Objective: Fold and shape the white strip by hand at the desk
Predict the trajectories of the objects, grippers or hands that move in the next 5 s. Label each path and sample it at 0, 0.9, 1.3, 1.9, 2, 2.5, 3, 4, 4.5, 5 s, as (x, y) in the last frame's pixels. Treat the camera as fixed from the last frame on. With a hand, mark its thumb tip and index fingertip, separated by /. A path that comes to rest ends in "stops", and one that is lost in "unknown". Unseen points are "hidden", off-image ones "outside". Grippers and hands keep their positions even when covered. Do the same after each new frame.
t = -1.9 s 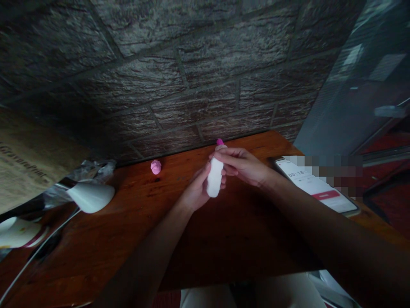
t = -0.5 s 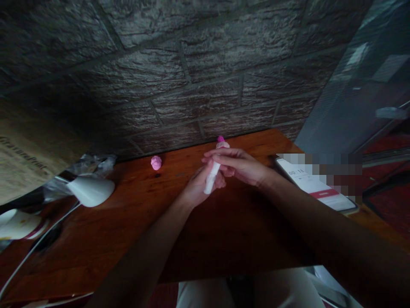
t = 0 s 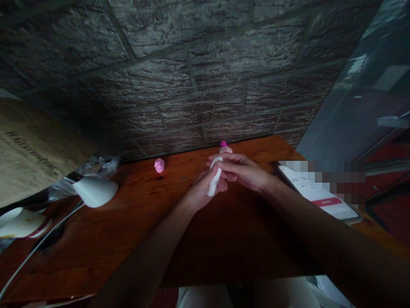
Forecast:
white strip: (215, 178) (217, 168) (219, 161) (214, 164) (214, 164) (216, 159) (220, 157) (223, 162) (215, 170) (214, 171)
left hand: (217, 165)/(225, 178) (222, 167)/(227, 175) (227, 171)/(224, 166) (221, 169)/(219, 163) (220, 169)/(218, 162) (219, 164)/(218, 161) (216, 164)/(216, 162) (221, 166)/(220, 161) (217, 162)/(220, 163) (214, 160)/(219, 163)
right hand: (216, 166)/(209, 161) (217, 158)/(217, 165) (221, 151)/(221, 158) (216, 157)/(217, 159) (215, 158)/(216, 160) (217, 158)/(217, 157) (216, 161)/(219, 158) (221, 152)/(221, 152) (219, 156)/(214, 155) (220, 158)/(212, 156)

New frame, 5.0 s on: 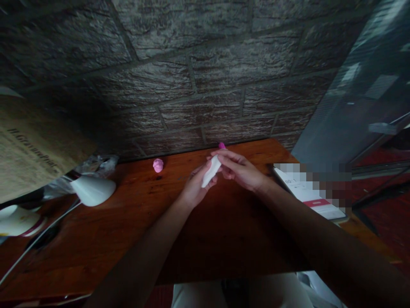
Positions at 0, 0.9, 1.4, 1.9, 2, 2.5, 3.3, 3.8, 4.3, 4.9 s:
left hand: (212, 161)/(216, 164) (213, 162)/(217, 167) (214, 162)/(218, 164) (215, 164)/(213, 159) (216, 165)/(214, 160) (215, 163)/(217, 166) (213, 165)/(218, 169) (215, 163)/(222, 168) (216, 164)/(224, 174) (213, 160)/(223, 173)
right hand: (218, 159)/(211, 157) (219, 158)/(214, 158) (219, 157)/(213, 152) (218, 158)/(216, 156) (218, 158)/(215, 156) (220, 156)/(213, 156) (220, 156)/(211, 158) (219, 156)/(218, 162) (215, 161)/(212, 162) (218, 159)/(211, 157)

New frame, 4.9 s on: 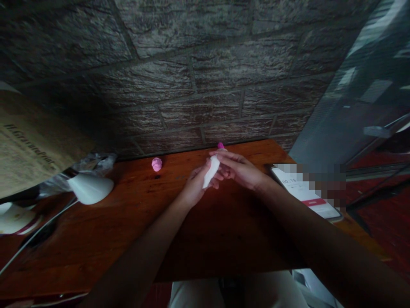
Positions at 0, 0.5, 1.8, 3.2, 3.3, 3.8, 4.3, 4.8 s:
left hand: (212, 160)/(222, 173) (215, 164)/(222, 176) (218, 168)/(221, 176) (219, 169)/(221, 177) (219, 169)/(221, 177) (221, 171)/(223, 178) (218, 167)/(222, 175) (216, 168)/(224, 173)

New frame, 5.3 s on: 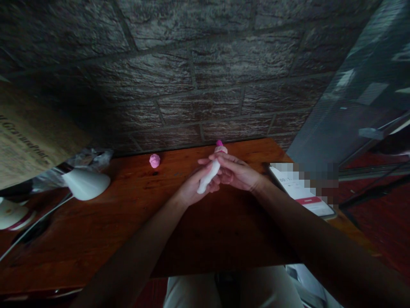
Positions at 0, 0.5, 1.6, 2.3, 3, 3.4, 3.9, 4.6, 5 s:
white strip: (209, 175) (210, 174) (211, 169) (213, 164) (215, 167) (212, 177) (212, 177) (209, 174) (206, 175)
left hand: (212, 164)/(220, 173) (211, 163)/(219, 173) (217, 162)/(220, 169) (217, 162)/(220, 165) (219, 165)/(222, 166) (218, 163)/(223, 166) (218, 165)/(222, 166) (214, 161)/(218, 162) (211, 159)/(216, 160)
right hand: (217, 159)/(209, 159) (218, 157)/(207, 156) (214, 155)/(215, 162) (213, 156)/(213, 156) (216, 155)/(214, 151) (214, 158)/(211, 158) (216, 158)/(213, 154) (212, 161)/(207, 159) (209, 169)/(206, 160)

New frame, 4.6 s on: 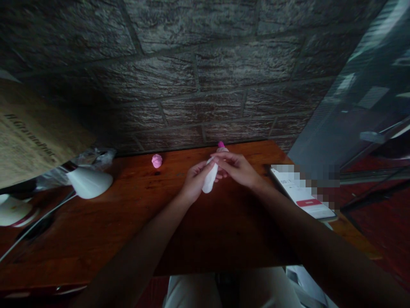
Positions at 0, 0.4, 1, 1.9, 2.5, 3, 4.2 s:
left hand: (217, 163)/(220, 164) (214, 160)/(218, 161) (213, 160)/(217, 160) (213, 161)/(216, 161) (210, 158)/(214, 160) stops
right hand: (214, 162)/(209, 160) (211, 170)/(208, 161) (211, 169)/(205, 159) (211, 170)/(205, 157) (211, 166)/(205, 153) (211, 165)/(204, 153) (205, 173)/(206, 174)

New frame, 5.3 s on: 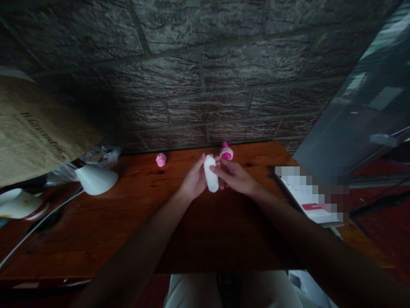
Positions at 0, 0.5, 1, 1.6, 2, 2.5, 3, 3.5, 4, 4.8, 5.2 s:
white strip: (211, 173) (211, 175) (212, 173) (210, 170) (209, 170) (208, 173) (210, 173) (209, 170) (209, 170) (210, 165) (211, 164)
left hand: (206, 153)/(212, 155) (209, 154)/(212, 156) (211, 154)/(215, 156) (210, 153)/(212, 154) (212, 155)/(216, 157) (211, 153)/(219, 155) (217, 159)/(219, 156) (208, 152)/(216, 156) (203, 149)/(214, 153) (206, 149)/(216, 155) (209, 155)/(216, 159)
right hand: (208, 170)/(208, 168) (208, 171)/(208, 170) (209, 170)/(209, 168) (206, 174)/(214, 184) (206, 172)/(209, 179) (206, 175)/(210, 182) (207, 174)/(211, 181) (208, 176)/(210, 180) (208, 177)/(211, 183) (207, 174)/(212, 181) (207, 172)/(212, 179)

